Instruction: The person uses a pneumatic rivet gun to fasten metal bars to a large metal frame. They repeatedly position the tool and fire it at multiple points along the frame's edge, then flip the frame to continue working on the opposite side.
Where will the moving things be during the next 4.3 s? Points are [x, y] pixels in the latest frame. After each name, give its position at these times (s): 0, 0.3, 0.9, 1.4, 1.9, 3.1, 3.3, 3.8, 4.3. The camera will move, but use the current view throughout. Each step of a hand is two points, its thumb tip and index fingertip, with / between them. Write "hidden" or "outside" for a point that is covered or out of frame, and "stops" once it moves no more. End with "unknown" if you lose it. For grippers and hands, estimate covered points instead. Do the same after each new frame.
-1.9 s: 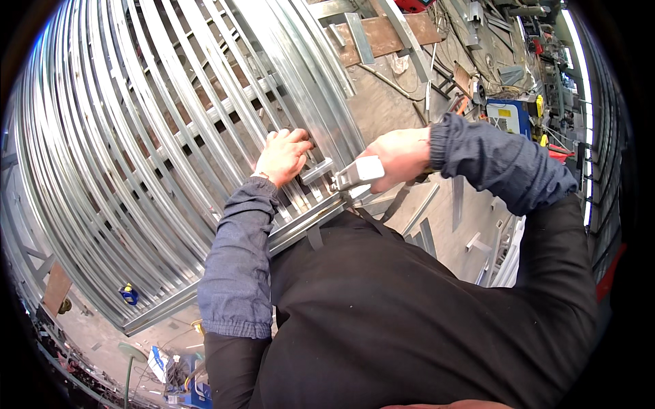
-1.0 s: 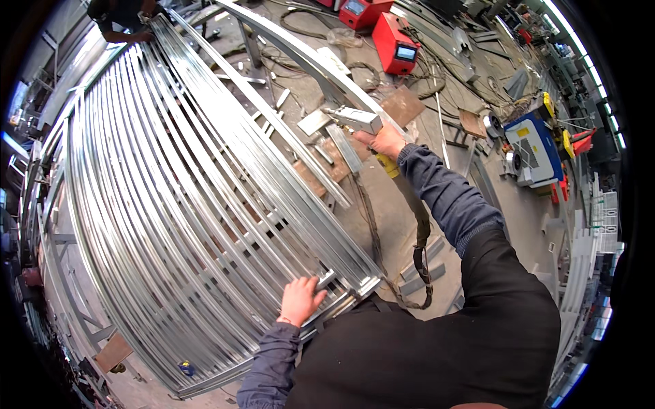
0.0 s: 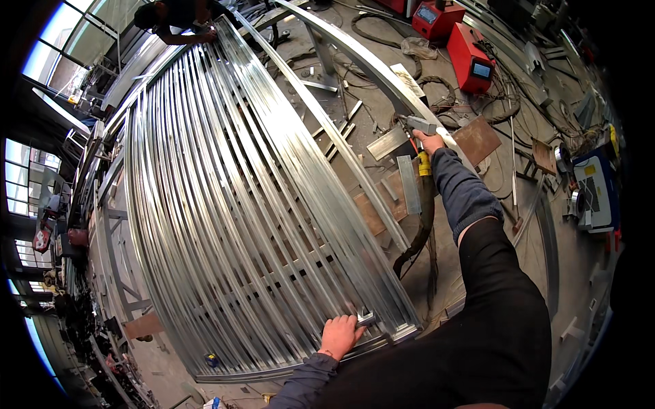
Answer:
blue and yellow tape measure: [212, 360] [212, 360] [212, 360] [212, 360] [213, 357] [249, 364] [256, 362] [272, 357] [238, 374]
short metal spacer tube: [365, 320] [365, 320] [361, 318] [328, 330] [297, 343] [258, 376] [261, 378] [274, 368] [250, 380]
short metal spacer tube: hidden hidden hidden [300, 348] [285, 364] [237, 363] [242, 362] [257, 357] [230, 377]
left hand: [363, 328]/[352, 324] [361, 325]/[353, 321] [355, 327]/[347, 323] [310, 347]/[320, 345] [225, 358]/[211, 351] [247, 362]/[246, 349] [253, 363]/[252, 348] [269, 357]/[273, 345] [239, 374]/[242, 367]
right hand: [412, 132]/[418, 130] [414, 155]/[427, 145] [418, 231]/[430, 212] [327, 338]/[319, 337] [291, 352]/[295, 350] [253, 371]/[244, 346] [260, 369]/[256, 341] [278, 361]/[275, 335] [250, 363]/[254, 347]

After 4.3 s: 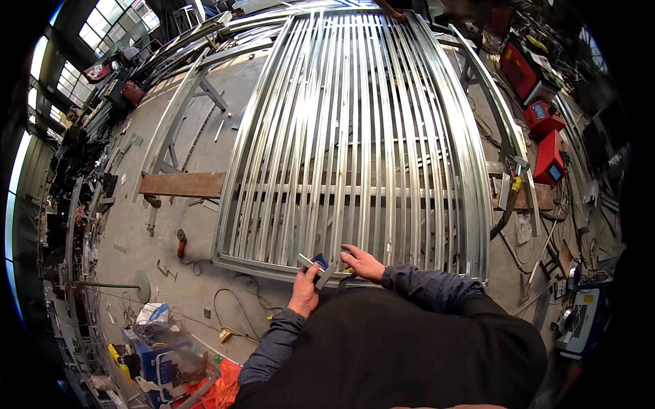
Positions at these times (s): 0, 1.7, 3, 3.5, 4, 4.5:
blue and yellow tape measure: [319, 262] [212, 194] [204, 183] stops
short metal spacer tube: [326, 275] [215, 192] [209, 182] stops
short metal spacer tube: [306, 262] [205, 188] [203, 180] stops
long metal bar: [250, 128] [250, 128] [293, 102] [276, 98] [253, 104] [250, 103]
left hand: [314, 265]/[316, 261] [213, 184]/[216, 186] [210, 256]/[210, 259] [233, 215]/[242, 215] [235, 197]/[243, 195] [233, 197]/[242, 196]
right hand: [341, 255]/[343, 247] [298, 221]/[315, 215] [299, 219]/[316, 213] [263, 181]/[282, 174] [231, 174]/[255, 156] [239, 176]/[255, 163]

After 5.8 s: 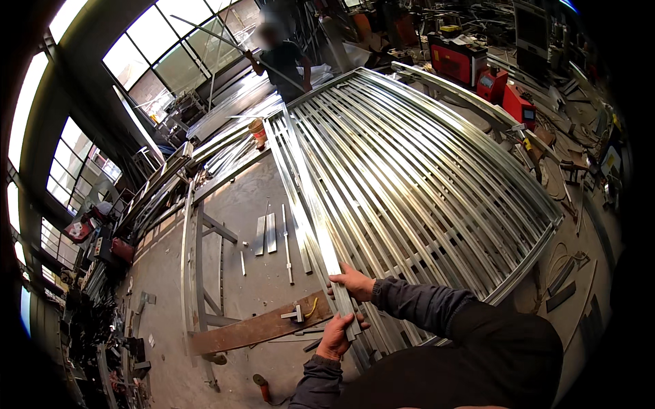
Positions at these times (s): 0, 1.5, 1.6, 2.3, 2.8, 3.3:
long metal bar: [312, 194] [272, 173] [260, 162] [279, 204] stops
large slatted metal frame: [399, 179] [399, 179] [399, 179] [399, 179] [410, 191] [411, 193]
left hand: [350, 313]/[354, 309] [258, 273]/[253, 267] [229, 265]/[227, 259] [309, 320]/[302, 304] [355, 358]/[341, 352] [382, 356]/[371, 351]
right hand: [330, 276]/[333, 267] [404, 304]/[403, 302] [414, 316]/[414, 309] [480, 306]/[491, 304] [488, 298]/[482, 307] [476, 304]/[469, 311]

